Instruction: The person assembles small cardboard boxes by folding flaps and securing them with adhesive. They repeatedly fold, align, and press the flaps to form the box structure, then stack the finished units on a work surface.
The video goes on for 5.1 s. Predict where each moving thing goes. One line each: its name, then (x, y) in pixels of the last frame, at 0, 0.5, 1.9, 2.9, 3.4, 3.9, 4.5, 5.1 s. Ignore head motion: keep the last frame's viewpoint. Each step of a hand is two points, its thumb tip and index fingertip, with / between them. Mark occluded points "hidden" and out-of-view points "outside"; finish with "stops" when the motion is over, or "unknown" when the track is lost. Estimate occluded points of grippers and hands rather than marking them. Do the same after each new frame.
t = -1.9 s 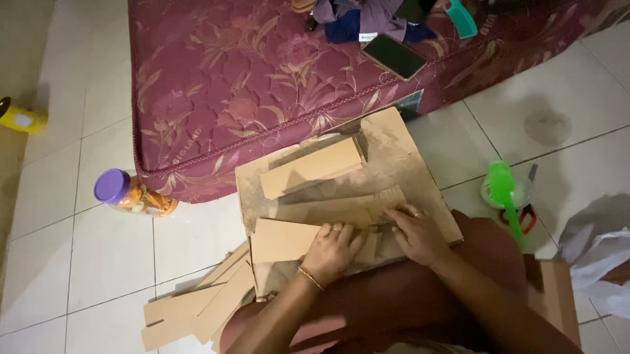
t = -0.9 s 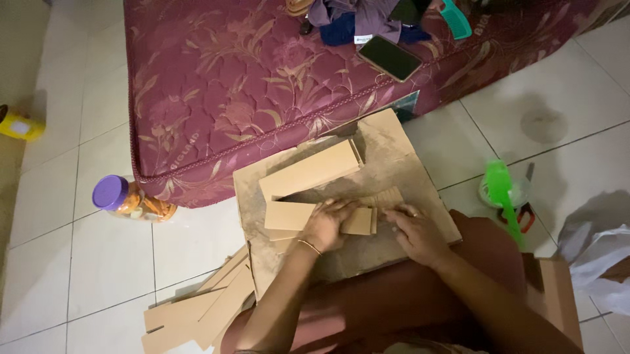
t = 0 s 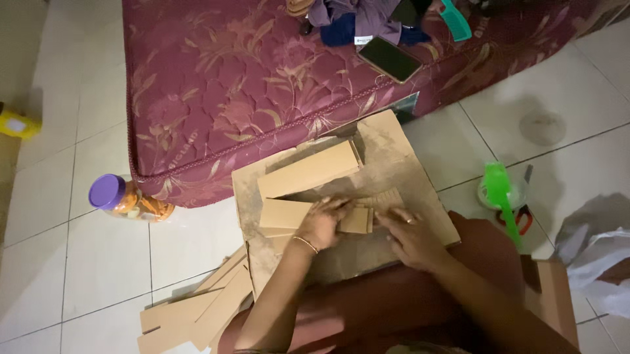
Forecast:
left hand: (342, 234)/(353, 200) (346, 233)/(350, 223) (348, 223)/(354, 219) (347, 237)/(344, 226) (341, 238)/(345, 226) (342, 240)/(346, 222) (338, 240)/(341, 224) (342, 241)/(347, 221)
right hand: (390, 236)/(379, 213) (390, 236)/(379, 216) (378, 248)/(374, 213) (385, 237)/(383, 211) (388, 234)/(385, 209) (389, 228)/(388, 206) stops

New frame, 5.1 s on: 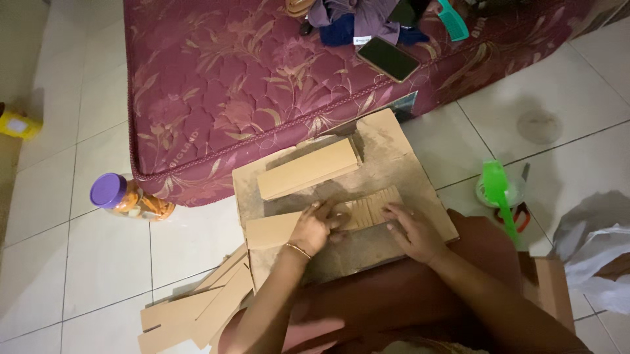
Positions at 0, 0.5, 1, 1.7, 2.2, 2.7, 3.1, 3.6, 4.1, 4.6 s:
green plastic spatula: (499, 194) (499, 194) (499, 194) (499, 194) (493, 176) (527, 185) (517, 193) (514, 197) (507, 197) (530, 199)
left hand: (342, 237)/(347, 217) (342, 233)/(349, 218) (345, 234)/(347, 217) (339, 227)/(336, 204) (332, 226)/(330, 210) (332, 223)/(330, 208) (333, 223)/(332, 208) (333, 224)/(333, 208) (334, 223)/(333, 208) (338, 224)/(332, 205)
right hand: (390, 224)/(387, 205) (388, 227)/(384, 205) (387, 228)/(383, 207) (355, 219)/(358, 193) (493, 184)/(497, 174) (528, 195)/(534, 185) (516, 199)/(511, 191) (515, 215)/(521, 202) (516, 215)/(518, 207) (542, 208)/(546, 208)

